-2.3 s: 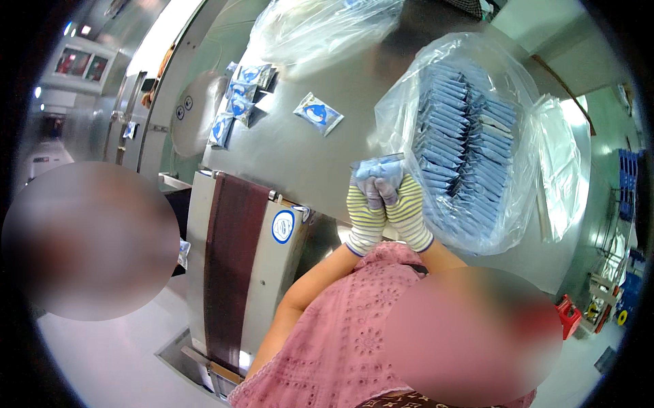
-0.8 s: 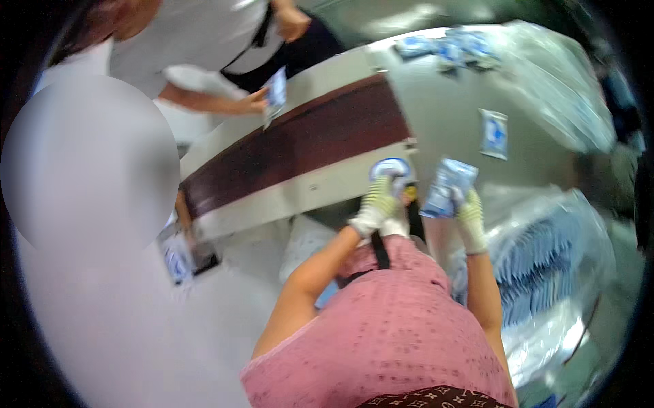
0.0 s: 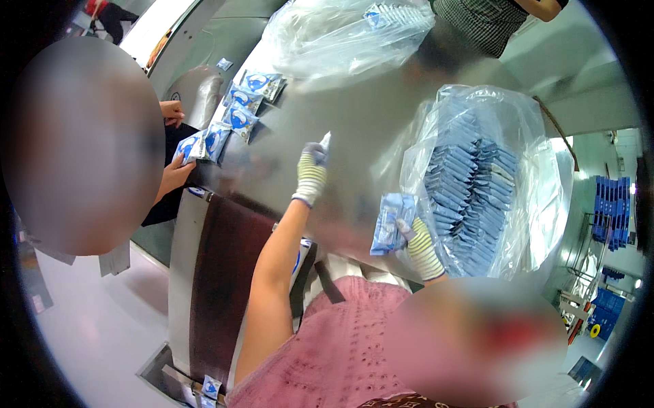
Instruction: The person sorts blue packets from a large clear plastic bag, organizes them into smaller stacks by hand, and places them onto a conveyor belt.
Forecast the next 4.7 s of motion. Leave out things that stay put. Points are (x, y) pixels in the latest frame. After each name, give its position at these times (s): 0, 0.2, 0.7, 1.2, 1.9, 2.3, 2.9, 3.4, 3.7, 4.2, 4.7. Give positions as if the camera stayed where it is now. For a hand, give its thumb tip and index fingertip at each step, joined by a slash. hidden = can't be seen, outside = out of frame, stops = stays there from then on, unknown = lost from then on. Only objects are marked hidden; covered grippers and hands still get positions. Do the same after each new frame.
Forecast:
small bunch of light blue packets: (393, 223) (389, 212) (434, 232) hidden hidden hidden hidden hidden hidden hidden hidden
single blue packet: (324, 146) (337, 167) (317, 154) stops
left hand: (327, 154)/(325, 148) (317, 171)/(317, 157) (321, 168)/(330, 165) (387, 156)/(387, 147) (443, 203)/(454, 193) (495, 177)/(504, 161) (491, 186)/(498, 170) (490, 187)/(499, 170) (492, 189)/(497, 174) (481, 203)/(480, 179) (477, 209)/(476, 188)
right hand: (402, 221)/(396, 210) (399, 208)/(392, 199) (434, 241)/(442, 225) (469, 371)/(469, 370) (507, 165)/(506, 158) (502, 160)/(500, 153) (503, 147)/(501, 145) (504, 183)/(500, 173) (502, 167)/(498, 160) (494, 185)/(502, 159) (487, 177)/(500, 154)

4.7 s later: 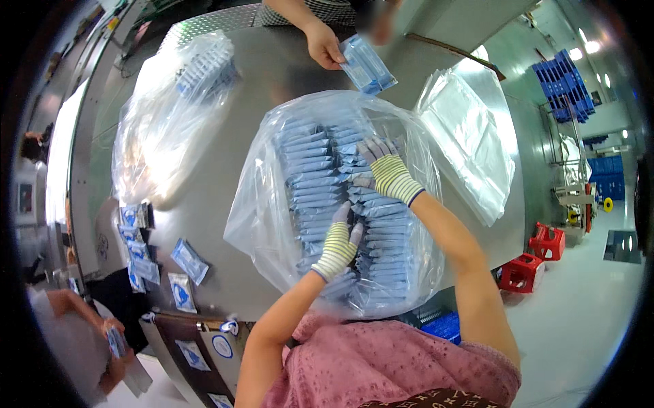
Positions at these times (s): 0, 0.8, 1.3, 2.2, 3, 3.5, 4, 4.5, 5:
stack of blue dolphin packets: hidden hidden hidden (203, 357) (229, 297) (270, 351) (268, 328) (300, 276) (339, 122)
left hand: (359, 228)/(348, 204) (247, 334)/(241, 325) (233, 355)/(226, 350) (197, 356)/(186, 352) (234, 301)/(219, 287) (278, 351)/(268, 347) (296, 345)/(287, 319) (316, 293)/(307, 251) (352, 139)/(333, 121)
right hand: (360, 180)/(364, 142) (324, 146)/(324, 127) (258, 314)/(249, 307) (274, 299)/(268, 291) (278, 307)/(276, 296) (266, 334)/(240, 317) (277, 359)/(273, 296) (333, 253)/(328, 219) (365, 160)/(371, 144)

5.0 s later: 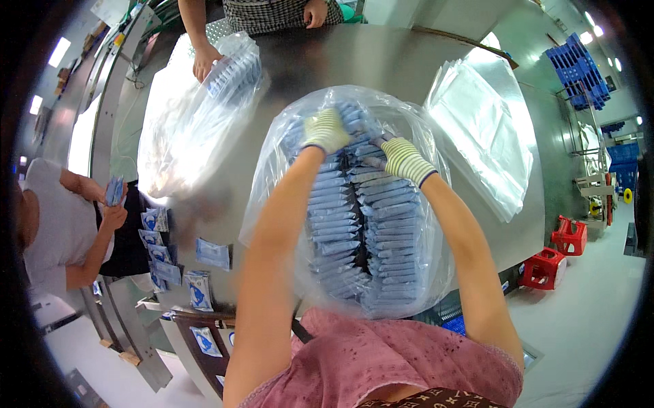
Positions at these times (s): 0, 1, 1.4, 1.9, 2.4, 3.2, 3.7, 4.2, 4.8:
stack of blue dolphin packets: hidden (194, 327) (202, 329) (206, 285) (234, 292) (226, 355) (216, 363) (222, 380) (225, 362)
left hand: (356, 137)/(337, 120) (298, 267)/(291, 252) (201, 318)/(191, 312) (215, 271)/(211, 269) (253, 275)/(243, 265) (270, 344)/(259, 329) (260, 351)/(243, 331) (263, 371)/(250, 343) (230, 335)/(245, 316)
right hand: (370, 157)/(378, 141) (321, 212)/(312, 197) (275, 277)/(261, 272) (290, 274)/(280, 270) (276, 276)/(265, 267) (266, 356)/(242, 313) (243, 360)/(230, 318) (245, 366)/(235, 344) (288, 351)/(238, 318)

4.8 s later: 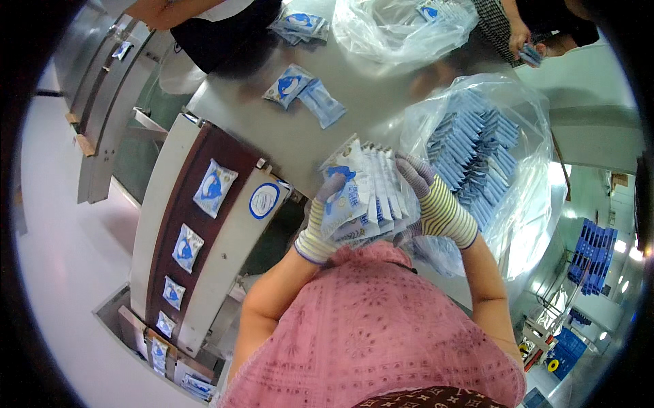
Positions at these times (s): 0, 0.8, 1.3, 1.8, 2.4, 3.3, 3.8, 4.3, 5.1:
large clear plastic bag of blue packets: (472, 163) (472, 163) (472, 163) (472, 163) (492, 149) (451, 167) (472, 171) (481, 167) (481, 167)
stack of blue dolphin packets: (363, 194) (391, 209) (496, 161) (501, 108) (517, 117) hidden hidden hidden hidden
left hand: (342, 175)/(371, 170) (378, 183)/(396, 181) (477, 159)/(474, 157) (492, 112)/(485, 94) (502, 138)/(510, 123) (498, 145)/(494, 142) (420, 251)/(409, 248) (341, 205)/(344, 178) (225, 160)/(220, 147)
right hand: (399, 235)/(398, 163) (398, 231)/(385, 217) (499, 155)/(505, 141) (489, 131)/(491, 131) (535, 91)/(534, 92) (511, 193)/(499, 188) (528, 249)/(527, 237) (398, 209)/(393, 191) (366, 212)/(361, 198)

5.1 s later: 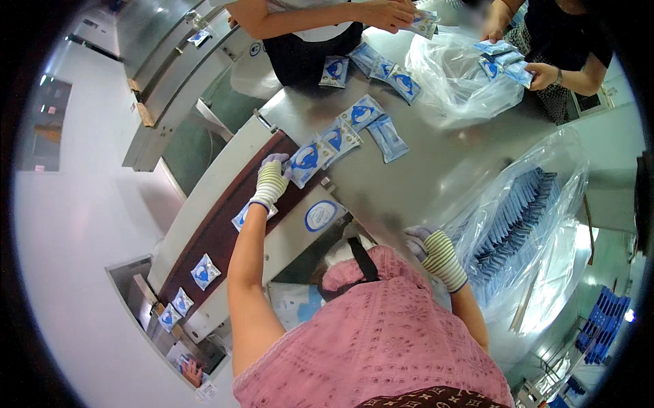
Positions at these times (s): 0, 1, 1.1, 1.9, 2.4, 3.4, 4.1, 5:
large clear plastic bag of blue packets: (516, 219) (516, 219) (516, 219) (516, 219) (516, 219) (516, 219) (505, 232) (511, 224)
stack of blue dolphin packets: (306, 161) (441, 209) (446, 210) (478, 255) (483, 270) (468, 248) (521, 247) hidden
left hand: (288, 170)/(285, 157) (430, 197)/(430, 193) (432, 195)/(438, 195) (441, 286)/(467, 259) (451, 290)/(470, 264) (452, 250)/(456, 229) (514, 251)/(513, 230) (450, 251)/(465, 230)
right hand: (412, 245)/(411, 232) (434, 224)/(443, 204) (437, 227)/(442, 204) (434, 293)/(472, 220) (433, 299)/(469, 240) (458, 245)/(465, 212) (437, 286)/(441, 281) (448, 267)/(475, 243)

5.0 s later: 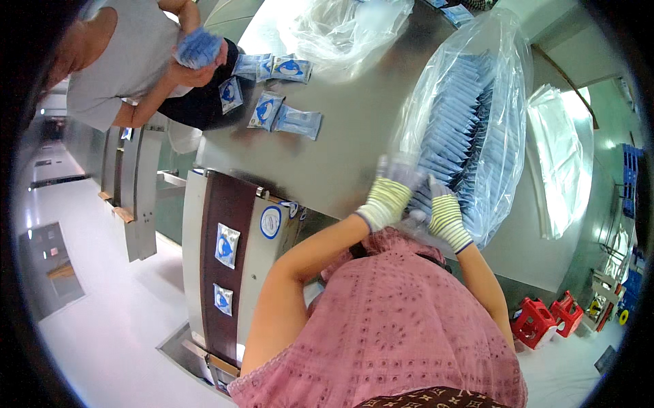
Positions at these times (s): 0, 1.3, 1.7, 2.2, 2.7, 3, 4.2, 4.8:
large clear plastic bag of blue packets: (465, 133) (471, 162) (466, 150) (465, 143) stops
stack of blue dolphin packets: hidden hidden (251, 160) (251, 160) (260, 150) (287, 154) (307, 171) (274, 126)
left hand: (411, 195)/(415, 166) (439, 231)/(440, 212) (406, 231)/(415, 217) (335, 220)/(332, 212) (273, 151)/(261, 148) (294, 163)/(291, 148) (315, 175)/(314, 161) (298, 139)/(301, 134)
right hand: (415, 213)/(435, 174) (465, 258)/(473, 242) (425, 208)/(429, 196) (430, 200)/(436, 188) (432, 200)/(440, 196) (432, 203)/(438, 198) stops

